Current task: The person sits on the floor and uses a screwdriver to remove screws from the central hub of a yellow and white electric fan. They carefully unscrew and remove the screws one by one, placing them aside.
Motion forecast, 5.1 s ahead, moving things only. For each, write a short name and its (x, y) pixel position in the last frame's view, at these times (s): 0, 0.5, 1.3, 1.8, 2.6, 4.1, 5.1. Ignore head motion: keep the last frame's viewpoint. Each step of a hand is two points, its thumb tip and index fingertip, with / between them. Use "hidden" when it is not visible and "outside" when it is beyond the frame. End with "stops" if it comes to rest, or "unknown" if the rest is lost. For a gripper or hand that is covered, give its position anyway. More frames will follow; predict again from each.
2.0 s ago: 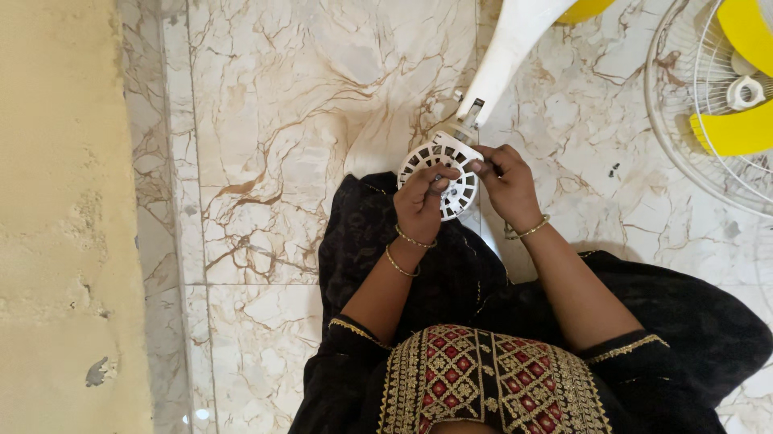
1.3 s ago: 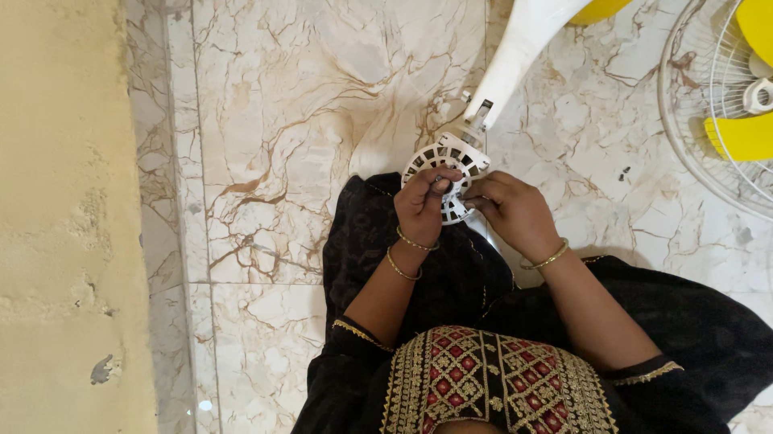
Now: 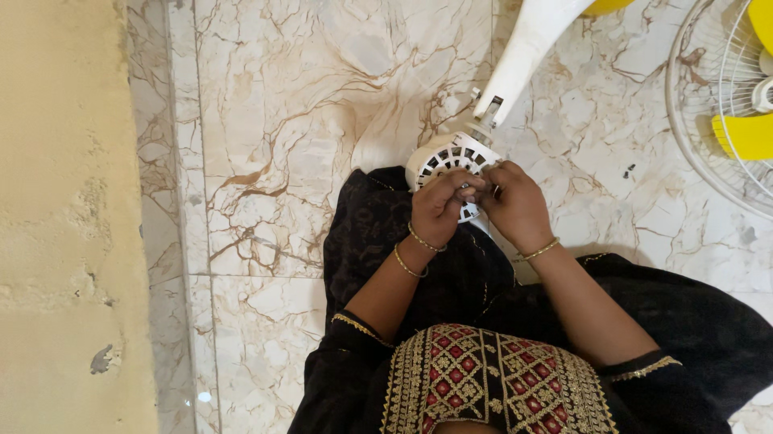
green-handled screwdriver: hidden hidden (520, 244) (517, 242) (521, 240) (564, 214) (562, 206)
white fan motor housing with stand: (452, 176) (455, 174) (467, 173) stops
left hand: (470, 186)/(477, 180) (452, 166)/(458, 162) (475, 166)/(481, 161) stops
right hand: (474, 196)/(481, 179) (498, 173)/(508, 174) (601, 382)/(572, 315) (583, 391)/(561, 320) (594, 378)/(567, 310) (731, 275)/(671, 251) (647, 218)/(656, 224)

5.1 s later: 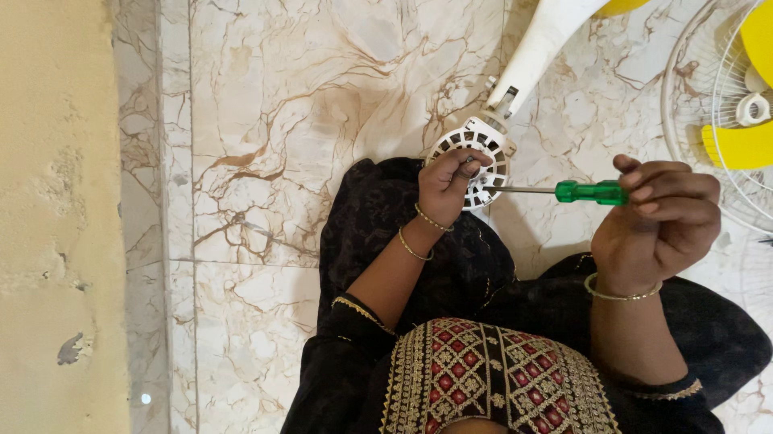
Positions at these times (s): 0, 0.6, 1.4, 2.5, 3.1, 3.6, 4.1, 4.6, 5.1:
green-handled screwdriver: (565, 190) (553, 191) (530, 197) (619, 251) (533, 221) (585, 229) (561, 230) (561, 236) (553, 234)
right hand: (644, 199)/(649, 206) (612, 223)/(625, 224) (569, 205)/(582, 219) (680, 241)/(705, 240) (535, 231)/(541, 219) (607, 259)/(602, 253) (580, 259)/(598, 245) (584, 264)/(603, 254) (573, 263)/(592, 247)

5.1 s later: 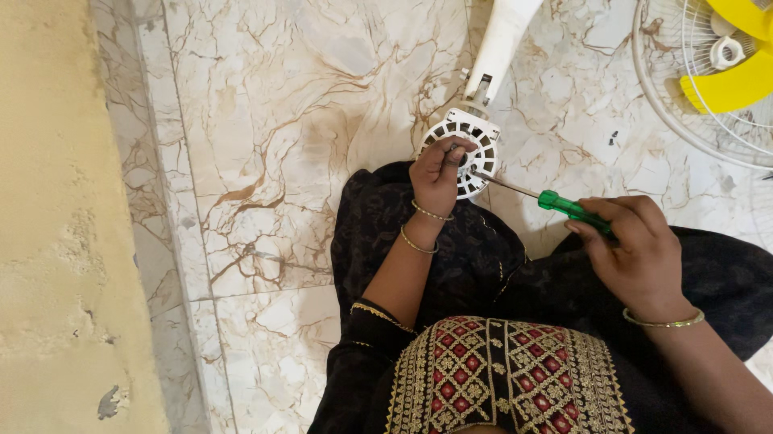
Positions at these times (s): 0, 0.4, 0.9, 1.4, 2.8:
green-handled screwdriver: (548, 200) (548, 200) (590, 194) (573, 136) (563, 147)
white fan motor housing with stand: (459, 157) (459, 158) (461, 156) (465, 158) (475, 153)
left hand: (462, 146)/(467, 143) (463, 146)/(467, 143) (463, 146)/(467, 144) (464, 150)/(468, 145) (433, 140)/(418, 101)
right hand: (574, 225)/(588, 204) (574, 226)/(587, 208) (623, 219)/(644, 210) (586, 149)/(599, 145) (582, 125)/(585, 124)

